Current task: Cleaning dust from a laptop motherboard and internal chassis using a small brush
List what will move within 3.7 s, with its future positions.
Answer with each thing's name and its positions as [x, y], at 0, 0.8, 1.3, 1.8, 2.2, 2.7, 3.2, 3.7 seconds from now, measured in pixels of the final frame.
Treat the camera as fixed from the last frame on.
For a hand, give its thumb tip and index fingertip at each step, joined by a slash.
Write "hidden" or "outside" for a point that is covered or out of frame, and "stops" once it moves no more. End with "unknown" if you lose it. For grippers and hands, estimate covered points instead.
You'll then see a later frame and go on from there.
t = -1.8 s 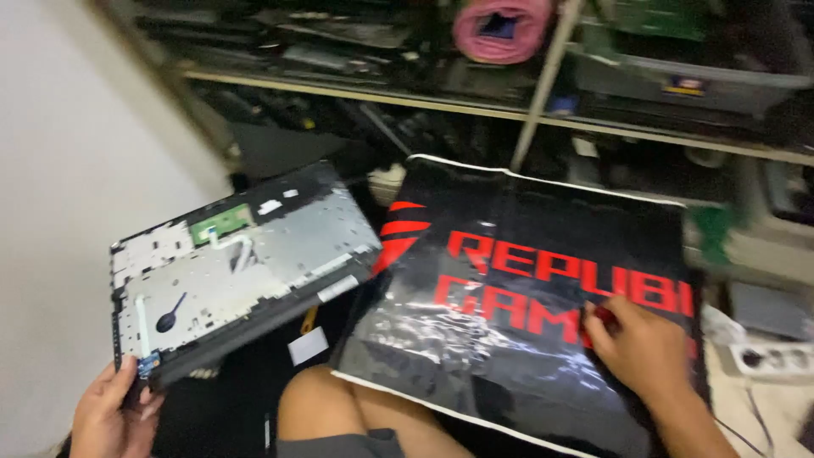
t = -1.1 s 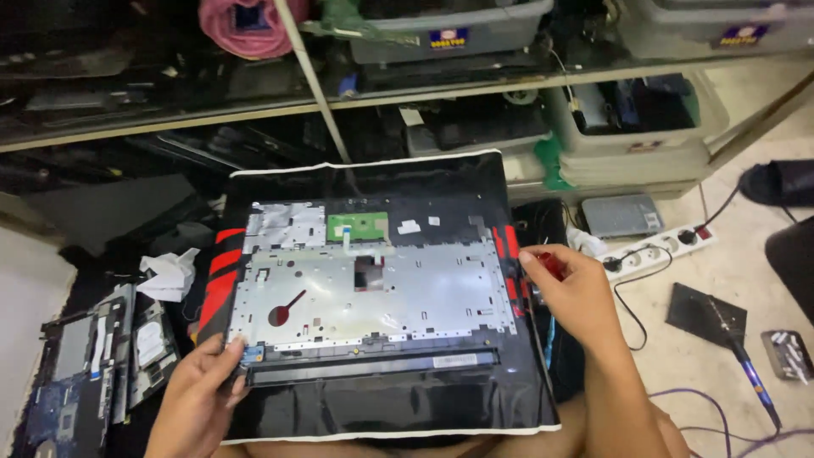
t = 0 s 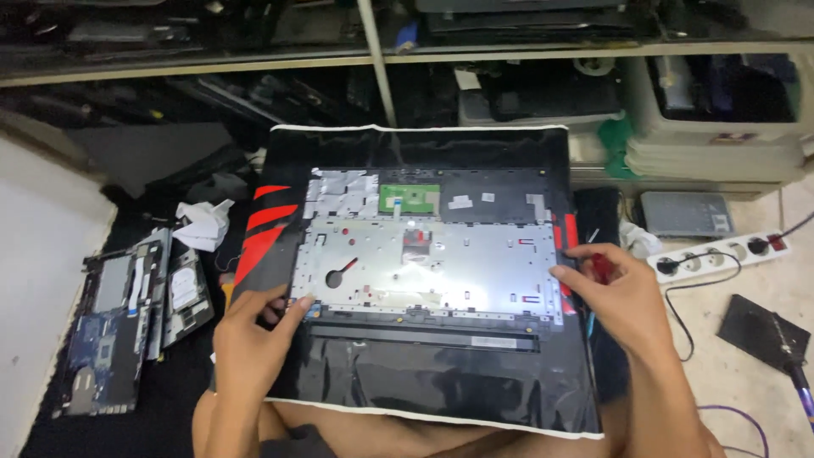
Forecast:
laptop palmrest with silver keyboard plate: [426, 261] [442, 262] [443, 258] [438, 260] [432, 257] [436, 260] [448, 260] [453, 259]
small red-handled screwdriver: [600, 267] [614, 262] [616, 263] [615, 266] [609, 265] [609, 267] [615, 264] [618, 261]
left hand: [305, 304]/[286, 294] [296, 317]/[295, 303] [298, 313]/[297, 304] [301, 314]/[299, 307] [299, 309]/[295, 302] [284, 299]/[288, 303] [271, 305]/[286, 301] [272, 309]/[288, 302]
right hand: [559, 275]/[567, 260] [575, 269]/[582, 252] [575, 270]/[583, 256] [572, 271]/[580, 260] [570, 273]/[576, 260] [571, 274]/[578, 257] [580, 266]/[586, 253] [584, 262]/[589, 252]

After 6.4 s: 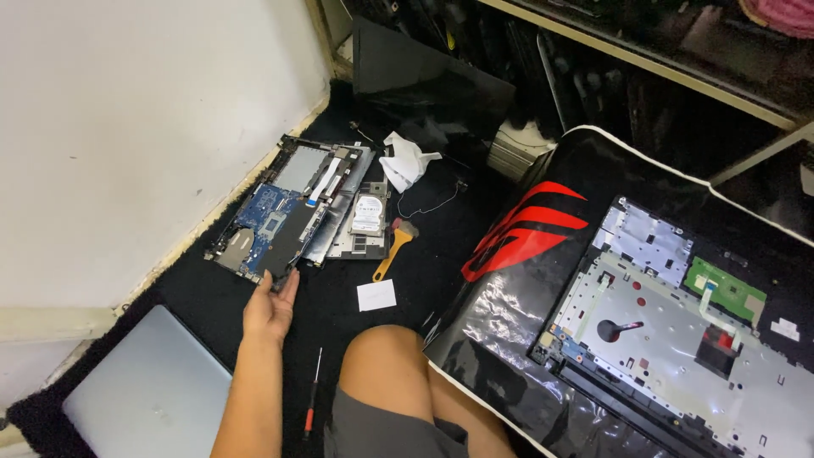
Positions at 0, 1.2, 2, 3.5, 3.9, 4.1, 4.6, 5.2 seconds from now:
laptop chassis with blue motherboard: [282, 210] [268, 185] [707, 348] [729, 369] [713, 366] [711, 369] [728, 377] [755, 390]
left hand: [265, 273]/[274, 271] [209, 260]/[229, 239] [501, 297]/[511, 279] [573, 293]/[560, 284] [565, 287]/[547, 279] [563, 286]/[547, 277] [566, 298]/[557, 284] [583, 298]/[578, 290]

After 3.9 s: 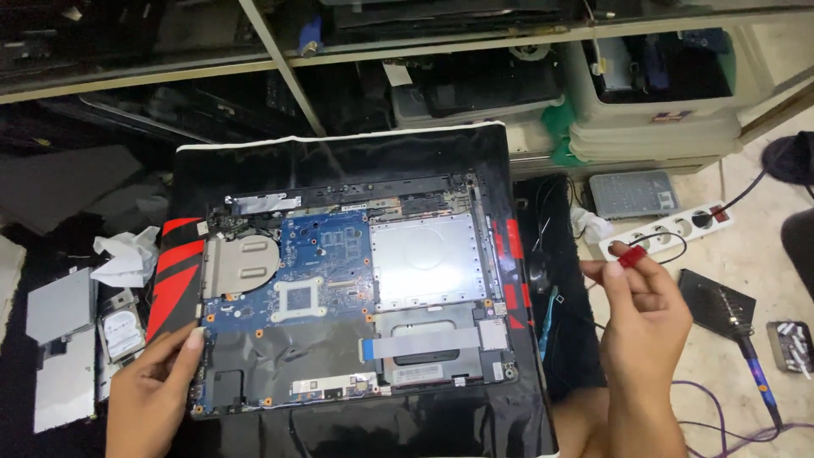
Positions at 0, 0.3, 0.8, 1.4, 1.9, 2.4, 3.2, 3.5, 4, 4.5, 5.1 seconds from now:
small red-handled screwdriver: [631, 257] [628, 267] [621, 266] [645, 257] [661, 252] [583, 287] hidden hidden hidden hidden hidden
blue toothbrush: [548, 324] [548, 324] [548, 324] [548, 324] [548, 324] [548, 324] [597, 281] [618, 263] [408, 338] [431, 278] [421, 315]
left hand: [198, 343]/[201, 337] [200, 340]/[202, 334] [207, 349]/[211, 334] [188, 354]/[204, 339] [131, 342]/[168, 374] [164, 331]/[166, 332] [192, 338]/[196, 332] [202, 346]/[205, 331] [201, 350]/[211, 335] [203, 347]/[210, 327] [194, 350]/[205, 327]
right hand: [612, 270]/[616, 248] [609, 272]/[618, 260] [601, 273]/[614, 251] [606, 289]/[598, 264] [666, 265]/[672, 258] [581, 298]/[588, 300] [558, 312]/[570, 326] [615, 298]/[619, 272] [412, 382]/[401, 343] [442, 319]/[444, 290] [443, 385]/[435, 350]

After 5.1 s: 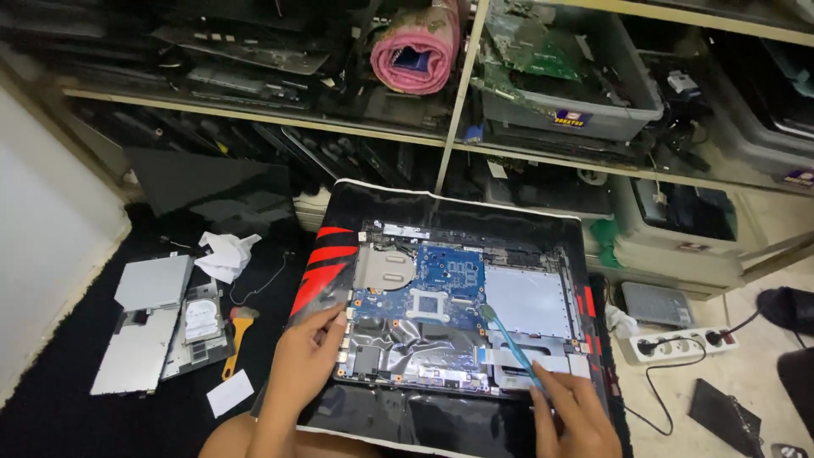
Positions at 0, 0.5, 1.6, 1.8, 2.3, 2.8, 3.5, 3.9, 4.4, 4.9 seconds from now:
blue toothbrush: [513, 346] [416, 400] [399, 365] [389, 386] [388, 333] [388, 323] [398, 334] [393, 339] [385, 337] [383, 340]
left hand: [342, 323]/[344, 310] [335, 323]/[344, 311] [309, 306]/[344, 314] [297, 301]/[344, 315] stops
right hand: [535, 400]/[534, 369] [421, 419]/[418, 406] [397, 402]/[402, 379] [388, 406]/[386, 381] [423, 356]/[408, 333] [420, 336]/[408, 324] [436, 347]/[423, 335] [433, 348]/[421, 339] [426, 349]/[409, 334] [425, 345]/[405, 333]

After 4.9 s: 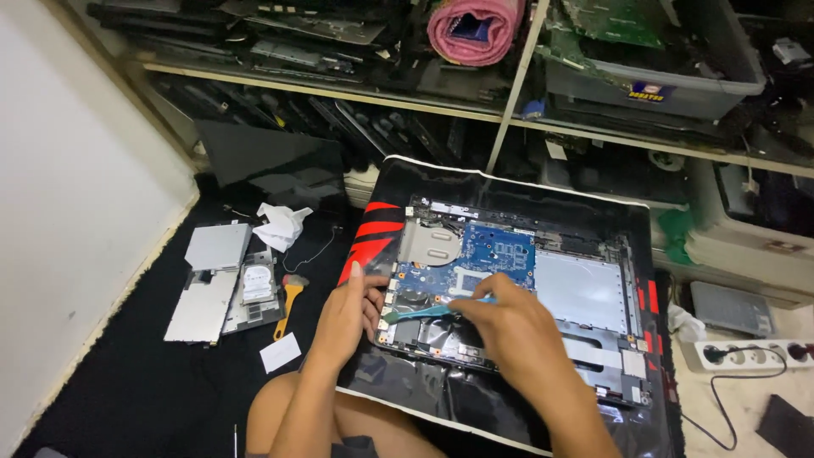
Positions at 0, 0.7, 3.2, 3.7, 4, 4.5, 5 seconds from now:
laptop chassis with blue motherboard: [511, 305] [508, 304] hidden hidden hidden [483, 296] [483, 302]
blue toothbrush: [430, 312] [421, 314] hidden hidden [635, 377] [530, 334] [450, 343]

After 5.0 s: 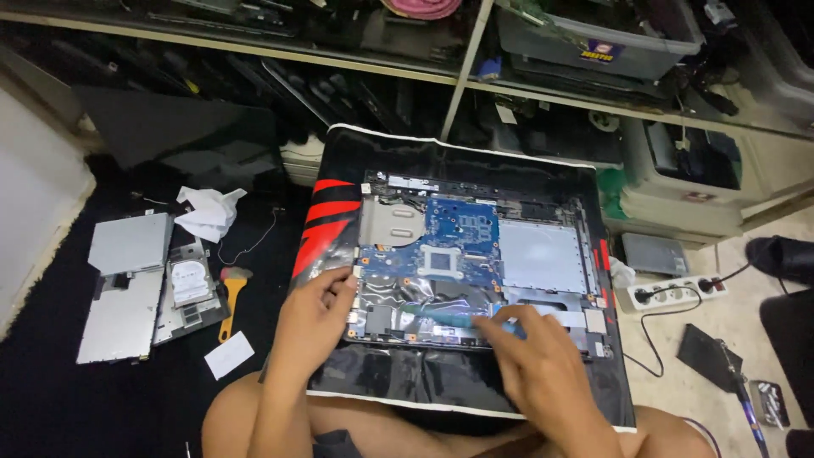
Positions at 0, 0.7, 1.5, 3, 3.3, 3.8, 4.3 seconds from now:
blue toothbrush: [452, 319] [399, 281] [398, 261] [393, 206] [389, 216] [423, 220] [479, 243]
right hand: [501, 340]/[480, 314] [448, 301]/[427, 281] [441, 270]/[423, 257] [434, 216]/[412, 204] [436, 211]/[414, 203] [463, 234]/[447, 221] [517, 259]/[500, 243]

